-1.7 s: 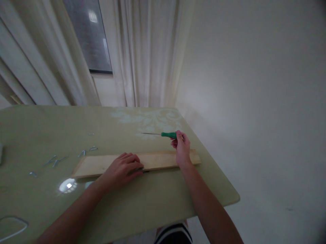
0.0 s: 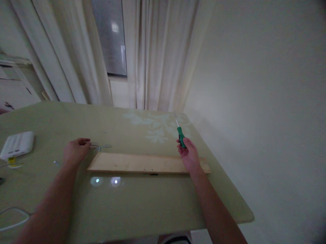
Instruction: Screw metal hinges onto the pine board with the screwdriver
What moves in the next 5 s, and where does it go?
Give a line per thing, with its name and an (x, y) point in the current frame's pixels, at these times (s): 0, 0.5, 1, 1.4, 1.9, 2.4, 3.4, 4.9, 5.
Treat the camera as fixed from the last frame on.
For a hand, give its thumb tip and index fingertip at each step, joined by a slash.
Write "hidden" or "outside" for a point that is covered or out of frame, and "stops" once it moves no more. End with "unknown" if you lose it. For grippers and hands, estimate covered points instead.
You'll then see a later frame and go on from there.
green-handled screwdriver: (180, 133) (182, 133) (183, 135) (187, 134) (187, 133) (174, 147) (155, 167) (162, 167) (161, 168)
long pine board: (150, 163) (150, 163) (150, 163) (148, 161) (128, 146) (124, 147) (112, 147) stops
right hand: (183, 139)/(183, 139) (180, 141)/(179, 137) (181, 141)/(179, 138) (185, 140)/(184, 138) (185, 141)/(184, 137) (169, 151)/(170, 150) (154, 174)/(158, 166) (161, 172)/(165, 165) (161, 173)/(164, 166)

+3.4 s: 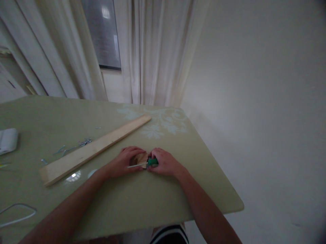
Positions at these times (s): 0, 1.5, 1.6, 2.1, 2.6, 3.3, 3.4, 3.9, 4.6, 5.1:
green-handled screwdriver: (149, 162) (156, 162) (155, 163) (156, 162) (159, 160) (158, 161) (159, 161) (158, 162) (157, 163) (152, 164)
small wooden block with hinge: (143, 159) (149, 158) (148, 159) (151, 157) (151, 157) (149, 160) (150, 160) (149, 159) (150, 160) (147, 160)
left hand: (143, 168)/(145, 154) (153, 166)/(153, 157) (152, 167)/(152, 157) (141, 167)/(143, 159) (140, 166)/(142, 160) (136, 167)/(139, 157) (137, 166)/(138, 157) (144, 158)/(145, 152) (148, 166)/(147, 158) (142, 168)/(146, 158)
right hand: (148, 169)/(152, 161) (155, 167)/(159, 159) (155, 168)/(159, 161) (154, 169)/(161, 161) (159, 166)/(164, 160) (158, 169)/(164, 161) (158, 168)/(164, 161) (157, 168)/(163, 161) (156, 170)/(162, 162) (151, 170)/(158, 163)

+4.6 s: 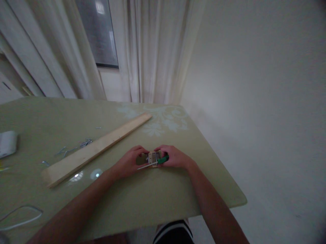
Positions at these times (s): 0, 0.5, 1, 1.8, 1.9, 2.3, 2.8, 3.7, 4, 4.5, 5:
green-handled screwdriver: (159, 161) (155, 162) (153, 164) (154, 163) (154, 163) (153, 166) (153, 167) (155, 166) (155, 165) stops
small metal hinge: (147, 159) (143, 161) (143, 162) (142, 162) (143, 163) (142, 163) (142, 165) (143, 163) (142, 162) (142, 164) (144, 161)
left hand: (151, 165)/(150, 157) (146, 167)/(148, 157) (143, 163)/(146, 156) (143, 160)/(145, 158) (143, 160)/(145, 158) (145, 171)/(149, 157) (144, 170)/(149, 159) (146, 167)/(146, 158) (143, 167)/(145, 158) (141, 169)/(147, 158) (149, 168)/(148, 154)
right hand: (159, 168)/(165, 160) (154, 168)/(161, 161) (157, 169)/(159, 163) (157, 167)/(158, 162) (157, 167)/(159, 162) (154, 171)/(159, 164) (155, 171)/(158, 165) (157, 169)/(159, 163) stops

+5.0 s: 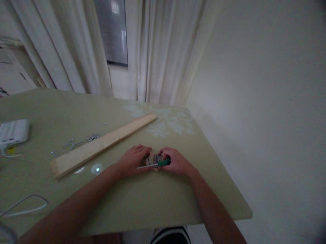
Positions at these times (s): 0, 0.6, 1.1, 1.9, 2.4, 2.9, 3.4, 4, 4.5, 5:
green-handled screwdriver: (159, 163) (159, 164) (156, 165) (158, 163) (158, 163) (158, 164) (158, 164) (162, 145) (150, 148) (85, 130)
left hand: (152, 168)/(152, 154) (148, 169)/(149, 156) (149, 168)/(148, 157) (146, 166)/(147, 160) (148, 168)/(151, 160) (149, 170)/(150, 161) (149, 168)/(150, 160) (151, 161)/(153, 148) (151, 150)/(152, 144) (87, 133)/(86, 132)
right hand: (159, 170)/(165, 163) (158, 170)/(165, 164) (156, 171)/(162, 163) (158, 168)/(164, 162) (158, 168)/(164, 162) (159, 169)/(163, 163) (158, 169)/(164, 163) (161, 148)/(159, 147) (163, 146)/(159, 145) (164, 146)/(164, 145)

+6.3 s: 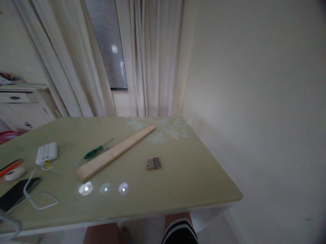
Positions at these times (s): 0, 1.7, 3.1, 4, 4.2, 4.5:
long pine board: (120, 148) (120, 148) (135, 144) (156, 159) stops

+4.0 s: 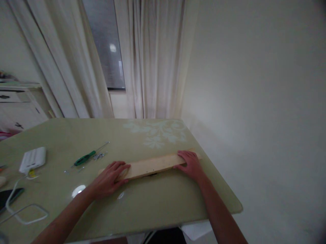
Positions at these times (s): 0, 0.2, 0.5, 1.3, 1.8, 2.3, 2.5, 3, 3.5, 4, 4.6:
green-handled screwdriver: (90, 155) (90, 155) (90, 155) (90, 155) (91, 155) (103, 150) (109, 147) (167, 145) (163, 146) (162, 147) (164, 146)
left hand: (126, 178)/(129, 166) (125, 179)/(130, 167) (126, 179)/(130, 167) (125, 181)/(129, 167) (90, 157)/(91, 155) unknown
right hand: (174, 165)/(177, 154) (173, 165)/(177, 154) (173, 167)/(177, 156) (173, 167)/(177, 158) (174, 162)/(176, 159) (173, 163)/(175, 166) (164, 166)/(163, 166) (164, 146)/(161, 148) (163, 147)/(164, 145) stops

